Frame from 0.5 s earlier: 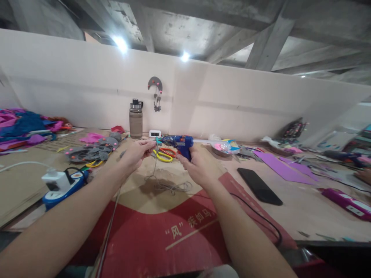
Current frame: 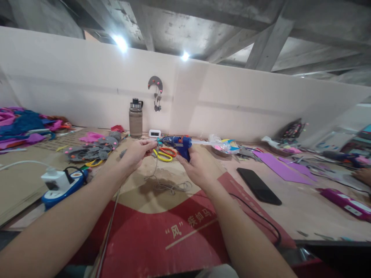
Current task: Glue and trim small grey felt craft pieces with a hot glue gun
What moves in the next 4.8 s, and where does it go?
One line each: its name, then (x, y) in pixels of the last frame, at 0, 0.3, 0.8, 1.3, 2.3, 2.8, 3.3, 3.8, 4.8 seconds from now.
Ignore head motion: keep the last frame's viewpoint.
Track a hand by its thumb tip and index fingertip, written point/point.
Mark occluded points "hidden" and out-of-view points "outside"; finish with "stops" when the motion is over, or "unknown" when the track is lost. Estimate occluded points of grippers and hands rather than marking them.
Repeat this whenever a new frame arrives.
blue hot glue gun: (180, 144) (180, 144) (180, 144) (181, 144) (187, 141) (204, 165) stops
small teal craft piece: (159, 143) (159, 141) (160, 143) (159, 142) (158, 142) (163, 144) (166, 148) (169, 153) (171, 158)
left hand: (159, 143)/(156, 148) (158, 142)/(156, 147) (159, 143)/(156, 148) (158, 143)/(156, 148) (157, 143)/(156, 146) (161, 145)/(160, 147) (165, 149)/(165, 151) (166, 154)/(165, 157) (169, 158)/(168, 161)
right hand: (179, 154)/(177, 145) (179, 155)/(177, 147) (179, 154)/(177, 146) (179, 155)/(177, 148) (184, 150)/(185, 145) (195, 150)/(198, 149) (170, 154)/(173, 151) (175, 152)/(173, 152) (175, 153)/(173, 155)

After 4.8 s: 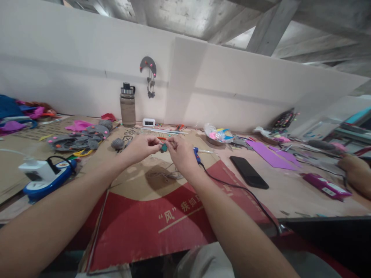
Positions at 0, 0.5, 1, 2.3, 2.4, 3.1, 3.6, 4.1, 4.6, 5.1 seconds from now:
left hand: (161, 147)/(161, 150) (162, 147)/(163, 147) (160, 150)/(162, 151) (164, 144)/(166, 138) (163, 142)/(165, 134) (153, 139)/(150, 150) (162, 144)/(163, 147) (165, 146)/(165, 147) (163, 143)/(163, 146) (164, 143)/(164, 148)

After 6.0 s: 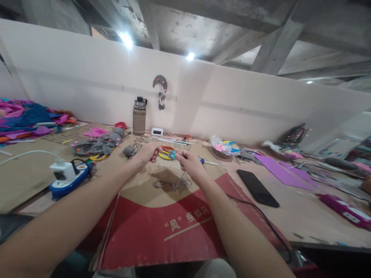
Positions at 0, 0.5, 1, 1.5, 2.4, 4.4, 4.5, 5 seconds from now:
blue hot glue gun: (202, 161) (202, 161) (192, 159) (193, 144) hidden (198, 155) (197, 158) (205, 163)
small teal craft piece: (173, 154) (171, 155) (162, 146) (160, 144) (161, 145) (162, 144) (162, 144) (172, 153)
left hand: (162, 145)/(162, 152) (171, 155)/(171, 157) (163, 145)/(162, 146) (160, 145)/(159, 145) (161, 144)/(159, 146) (162, 145)/(160, 144) (163, 145)/(161, 145) (172, 154)/(169, 153)
right hand: (175, 154)/(178, 159) (172, 156)/(173, 160) (194, 165)/(196, 166) (191, 155)/(191, 150) unknown

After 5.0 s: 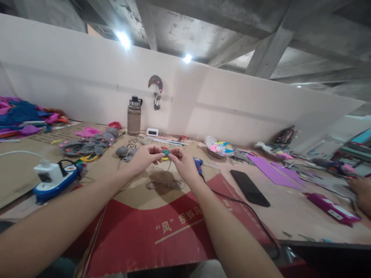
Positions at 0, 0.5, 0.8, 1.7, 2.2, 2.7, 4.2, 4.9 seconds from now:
small teal craft piece: (166, 154) (165, 161) (167, 163) (165, 152) (164, 153) (165, 153) (164, 154) (165, 152)
left hand: (166, 155)/(163, 154) (165, 153)/(164, 160) (167, 158)/(166, 162) (166, 152)/(161, 153) (166, 155)/(165, 151) (170, 157)/(168, 150) (168, 158)/(169, 158) (169, 155)/(167, 156)
right hand: (169, 155)/(169, 153) (169, 158)/(165, 159) (170, 158)/(167, 159) (171, 154)/(170, 160) (170, 155)/(170, 155) (172, 152)/(171, 157) (170, 152)/(169, 161) (170, 157)/(170, 155)

